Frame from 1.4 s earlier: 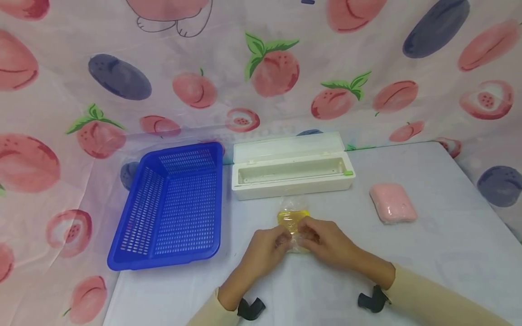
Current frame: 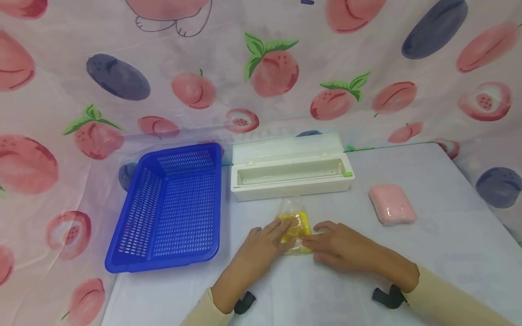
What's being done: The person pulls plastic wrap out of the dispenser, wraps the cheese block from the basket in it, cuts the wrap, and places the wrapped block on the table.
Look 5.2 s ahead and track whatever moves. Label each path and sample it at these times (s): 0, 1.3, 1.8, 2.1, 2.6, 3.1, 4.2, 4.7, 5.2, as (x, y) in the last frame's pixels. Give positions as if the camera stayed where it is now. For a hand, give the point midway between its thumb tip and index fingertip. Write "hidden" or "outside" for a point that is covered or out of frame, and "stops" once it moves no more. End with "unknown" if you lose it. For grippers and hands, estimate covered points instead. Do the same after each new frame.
yellow cheese block in plastic wrap: (295, 232) (299, 245) (295, 245) (298, 243) (297, 245) (300, 247) (306, 253) (331, 226) (351, 209)
left hand: (289, 244) (297, 240) (297, 243) (301, 269) (295, 252) (297, 265) (298, 244) (316, 218) (341, 208)
right hand: (308, 248) (313, 250) (304, 266) (303, 254) (306, 255) (311, 262) (311, 233) (342, 215) (362, 198)

